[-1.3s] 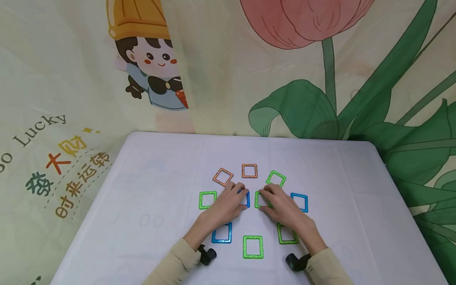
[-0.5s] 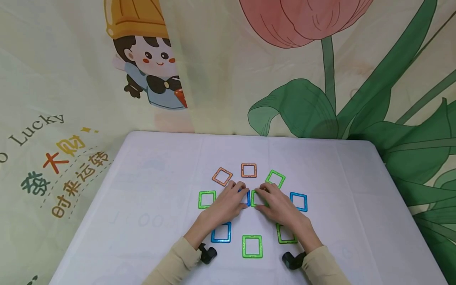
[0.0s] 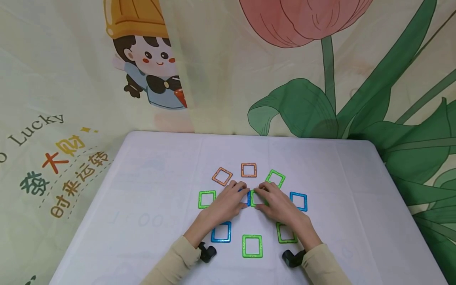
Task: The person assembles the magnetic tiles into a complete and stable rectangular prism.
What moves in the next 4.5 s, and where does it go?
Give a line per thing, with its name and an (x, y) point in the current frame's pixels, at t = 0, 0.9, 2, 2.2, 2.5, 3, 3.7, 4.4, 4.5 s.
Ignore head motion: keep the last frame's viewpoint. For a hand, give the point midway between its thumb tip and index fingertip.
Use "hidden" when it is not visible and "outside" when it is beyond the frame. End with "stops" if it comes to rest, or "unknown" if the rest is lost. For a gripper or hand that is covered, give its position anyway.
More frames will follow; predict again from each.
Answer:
green square magnetic tile: (207, 199) (207, 199) (207, 199) (208, 198) (208, 198) (209, 197) (216, 195) (223, 193) (224, 192)
left hand: (237, 196) (224, 197) (200, 198) (200, 197) (200, 196) (202, 194) (208, 192) (216, 190) (217, 190)

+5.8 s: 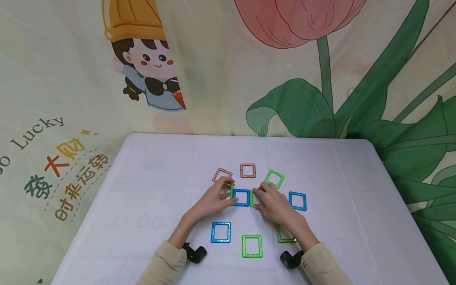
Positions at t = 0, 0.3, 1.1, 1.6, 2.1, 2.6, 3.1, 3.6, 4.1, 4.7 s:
green square magnetic tile: (252, 245) (252, 245) (252, 245) (252, 245) (252, 245) (252, 245) (253, 242) (253, 236) (250, 224) (246, 211)
right hand: (241, 197) (241, 197) (241, 198) (239, 215) (234, 231) (235, 235) (234, 232) (236, 227) (233, 218) (229, 207)

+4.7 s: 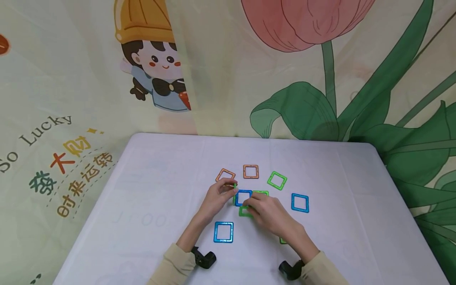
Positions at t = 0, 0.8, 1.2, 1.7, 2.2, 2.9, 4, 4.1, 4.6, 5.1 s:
green square magnetic tile: (249, 211) (244, 204) stops
right hand: (232, 207) (229, 201) (228, 200) (228, 201) (238, 200) (257, 207) (272, 224) (272, 225) (271, 222) (271, 216)

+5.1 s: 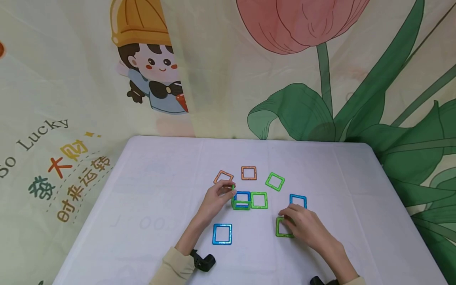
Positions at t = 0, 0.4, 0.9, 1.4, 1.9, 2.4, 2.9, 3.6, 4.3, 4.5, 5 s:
green square magnetic tile: (286, 227) (284, 222) (281, 218) (274, 212) (266, 209) (262, 207) stops
right hand: (269, 217) (268, 216) (265, 213) (259, 208) (250, 205) (245, 204) (242, 203) (258, 203) (278, 202) (278, 202) (281, 199)

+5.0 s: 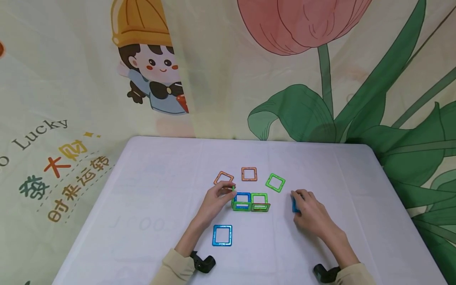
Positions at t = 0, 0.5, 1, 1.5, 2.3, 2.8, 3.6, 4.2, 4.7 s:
blue square magnetic tile: (299, 204) (296, 204) (291, 203) (282, 202) (273, 199) stops
right hand: (282, 201) (280, 202) (275, 199) (268, 199) (260, 196) (258, 196) stops

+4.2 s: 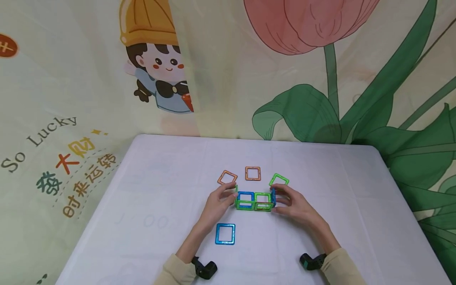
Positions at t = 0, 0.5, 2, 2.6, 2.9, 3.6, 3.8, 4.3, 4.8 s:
green square magnetic tile: (263, 200) (263, 201) (258, 216) (249, 217) stops
green square magnetic tile: (237, 197) (237, 197) (250, 187) stops
green square magnetic tile: (264, 207) (264, 207) (248, 217) (240, 215) stops
blue square magnetic tile: (274, 199) (274, 199) (260, 225) (249, 225) stops
left hand: (225, 187) (226, 189) (237, 179) (235, 179) (234, 183) stops
right hand: (258, 196) (259, 197) (256, 224) (248, 226) (253, 216) (262, 198) (263, 194) (266, 184) (264, 182)

